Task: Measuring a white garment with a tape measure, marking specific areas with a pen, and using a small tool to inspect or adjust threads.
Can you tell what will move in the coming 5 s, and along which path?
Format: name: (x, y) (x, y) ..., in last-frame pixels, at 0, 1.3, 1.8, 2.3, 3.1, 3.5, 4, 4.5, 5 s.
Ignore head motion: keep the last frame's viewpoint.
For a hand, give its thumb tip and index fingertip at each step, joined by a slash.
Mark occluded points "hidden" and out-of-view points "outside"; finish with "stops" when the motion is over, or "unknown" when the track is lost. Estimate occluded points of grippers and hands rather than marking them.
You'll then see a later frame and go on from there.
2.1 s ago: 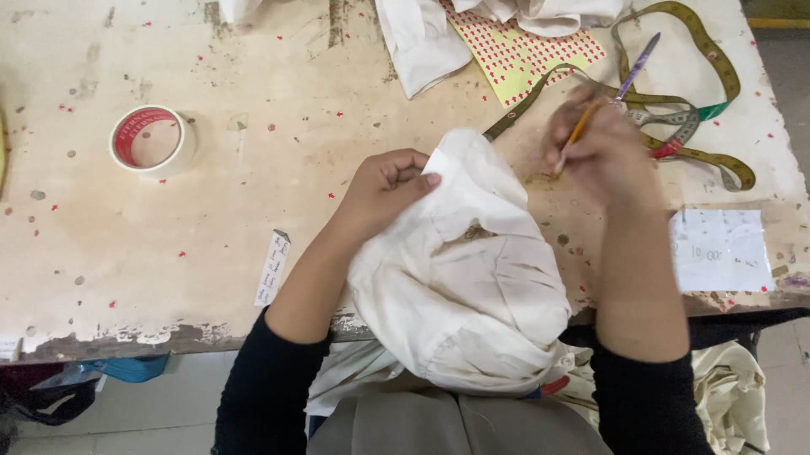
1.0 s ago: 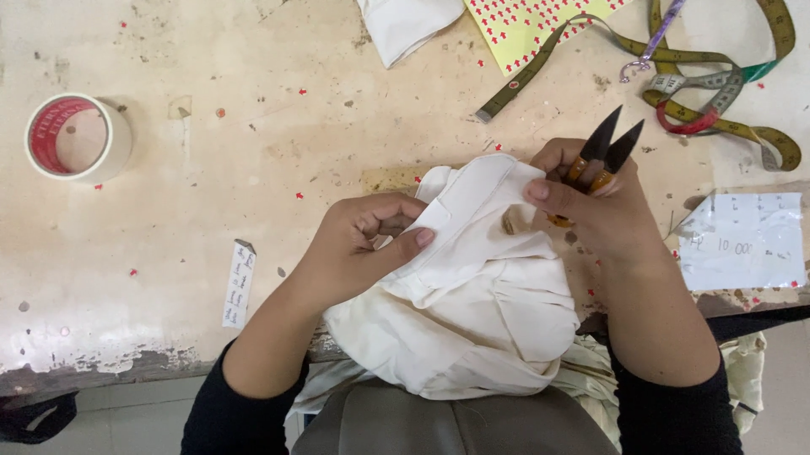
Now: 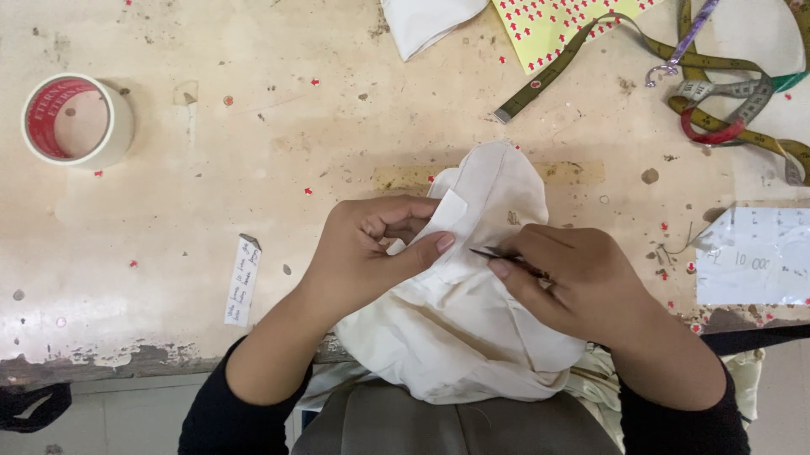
white garment: (466, 297) (461, 300) (453, 308) (438, 304) (445, 300) (444, 303) stops
orange-handled thread snips: (513, 260) (497, 254) (488, 264) (613, 221) (492, 271) (490, 272) (487, 274) stops
left hand: (450, 241)/(457, 225) (448, 240)/(457, 220) (443, 250)/(445, 238) (419, 244)/(418, 239) (442, 252)/(454, 236) stops
right hand: (497, 264)/(498, 256) (486, 259)/(499, 260) (477, 272)/(487, 281) (599, 196)/(601, 212) (486, 274)/(484, 267) (483, 274)/(487, 269) stops

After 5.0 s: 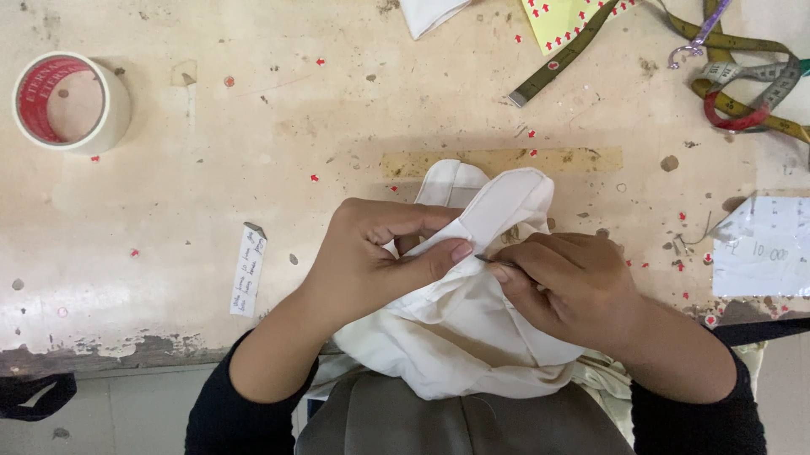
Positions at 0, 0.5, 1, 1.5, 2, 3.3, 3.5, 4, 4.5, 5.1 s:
white garment: (464, 301) (465, 300) (463, 300) (465, 299) (480, 301) stops
orange-handled thread snips: (504, 264) (505, 263) (502, 263) (505, 266) (602, 216) (576, 253) (531, 265) (515, 271) (512, 269) (565, 273)
left hand: (464, 245)/(480, 225) (464, 241)/(476, 222) (465, 242)/(477, 224) (467, 244)/(481, 231) (465, 241)/(475, 240) (476, 242)/(455, 259) (475, 242)/(456, 257) (472, 244)/(451, 263) (474, 242)/(443, 267) (471, 241)/(442, 271)
right hand: (500, 269)/(503, 261) (500, 268)/(504, 263) (500, 267)/(504, 260) (499, 271)/(499, 262) (598, 219)/(610, 208) (560, 258)/(558, 241) (516, 269)/(523, 257) (497, 274)/(511, 263) (496, 272)/(509, 263) (535, 270)/(531, 263)

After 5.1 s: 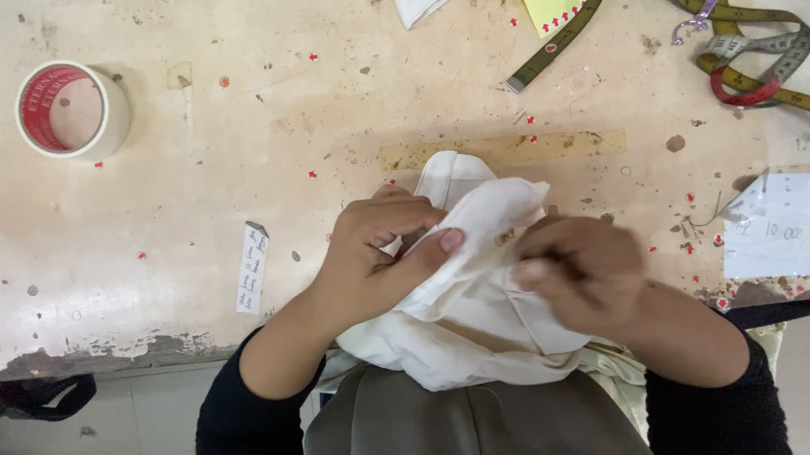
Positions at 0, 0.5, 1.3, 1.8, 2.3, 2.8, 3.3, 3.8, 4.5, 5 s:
orange-handled thread snips: (559, 262) (542, 260) (516, 258) (515, 255) (514, 251) (513, 251) (511, 258) (511, 254) (523, 258) (598, 245)
left hand: (460, 233)/(433, 263) (469, 244)/(451, 267) (465, 242)/(450, 259) (465, 242)/(448, 264) (463, 240)/(442, 261) (462, 240)/(449, 258) (463, 241)/(442, 262) (464, 240)/(452, 260) (465, 241)/(414, 269) (466, 249)/(411, 275)
right hand: (528, 260)/(525, 252) (495, 284)/(497, 264) (504, 261)/(513, 249) (503, 258)/(514, 249) (506, 257)/(513, 248) (506, 254)/(514, 247) (501, 261)/(512, 249) (501, 257)/(511, 248) (513, 268)/(512, 254) (600, 253)/(604, 210)

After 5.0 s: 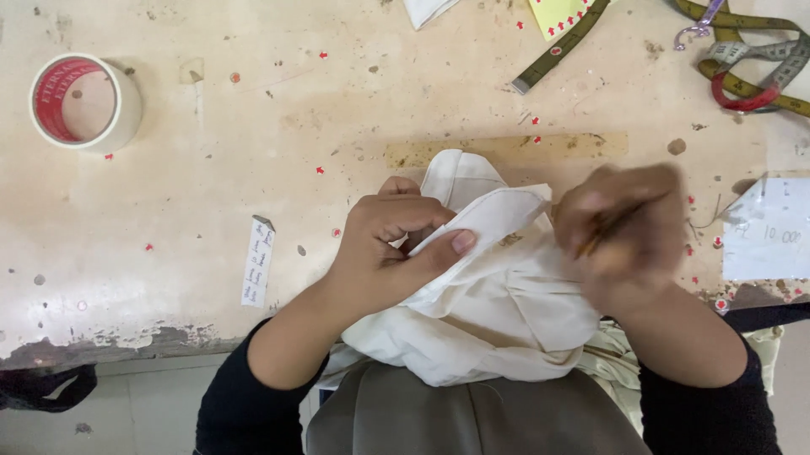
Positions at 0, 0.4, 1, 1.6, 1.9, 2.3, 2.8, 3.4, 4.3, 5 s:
orange-handled thread snips: (600, 234) (620, 282) (572, 230) (566, 234) (535, 240) (532, 240) (530, 238) (529, 240) (524, 245) (522, 244)
left hand: (471, 235)/(417, 261) (485, 249)/(432, 269) (482, 245)/(480, 255) (475, 235)/(424, 257) stops
right hand: (601, 241)/(605, 201) (551, 272)/(558, 270) (518, 215)/(527, 216) (553, 232)/(554, 226) (524, 239)/(537, 233) (520, 239)/(535, 234) (520, 239)/(535, 234) (517, 239)/(534, 235) (515, 246)/(527, 240) (514, 246)/(528, 241)

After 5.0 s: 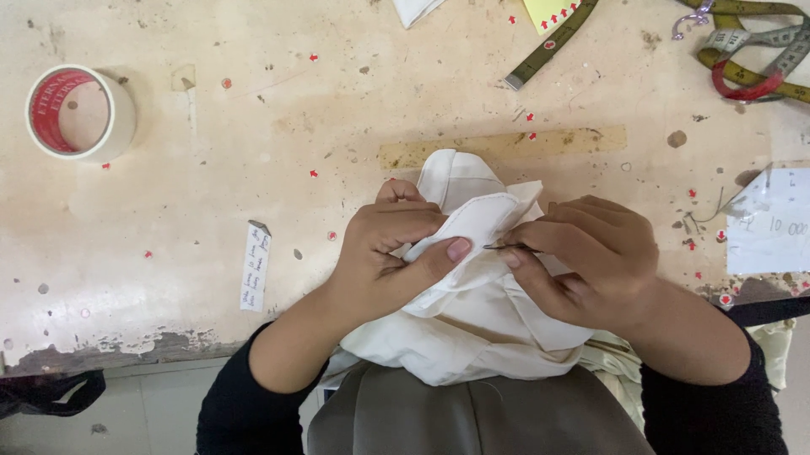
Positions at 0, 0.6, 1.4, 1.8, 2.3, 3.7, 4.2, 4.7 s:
white garment: (471, 287) (471, 288) (486, 294) (483, 291) (483, 290) (496, 286) (491, 283) (477, 279)
orange-handled thread snips: (514, 246) (522, 240) (617, 244) (563, 259) (588, 241) (638, 201) (617, 182) (517, 248)
left hand: (468, 240)/(415, 265) (465, 240)/(408, 263) (468, 236)/(414, 265) (478, 246)/(457, 267) (478, 243)/(460, 262) (482, 272)/(436, 270) (455, 244)/(405, 258) (459, 227)/(403, 252)
right hand: (506, 249)/(521, 243) (521, 245)/(523, 232) (566, 225)/(571, 215) (496, 249)/(518, 238) (524, 230)/(528, 234) (586, 191)/(578, 200) (552, 170)/(584, 144) (503, 247)/(513, 247)

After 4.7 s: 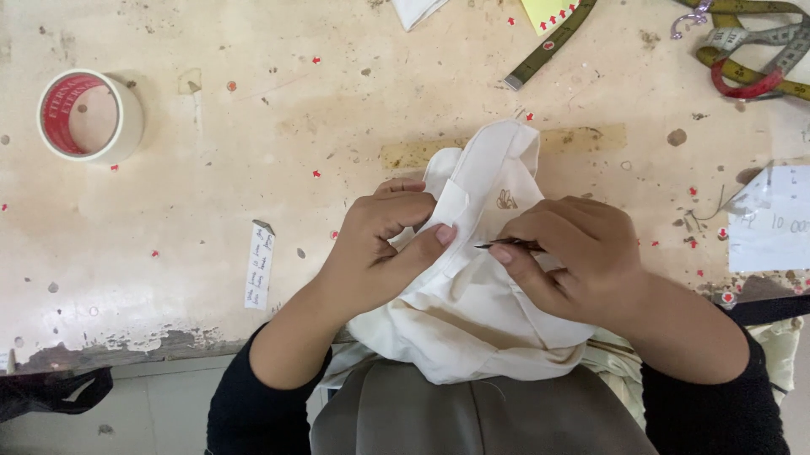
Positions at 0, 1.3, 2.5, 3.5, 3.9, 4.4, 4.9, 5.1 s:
orange-handled thread snips: (514, 244) (486, 252) (545, 239) (497, 246) (497, 243) (499, 243) (501, 239) (496, 246)
left hand: (456, 222)/(402, 247) (452, 215)/(436, 237) (458, 221)/(453, 237) (464, 229)/(463, 238) (463, 226)/(460, 239) (464, 229)/(458, 242) (463, 233)/(452, 237) (466, 236)/(454, 244)
right hand: (500, 243)/(510, 244) (476, 254)/(497, 248) (529, 243)/(524, 234) (493, 248)/(507, 241) (492, 245)/(508, 240) (491, 246)/(504, 244) (494, 252)/(497, 239) (510, 254)/(492, 249)

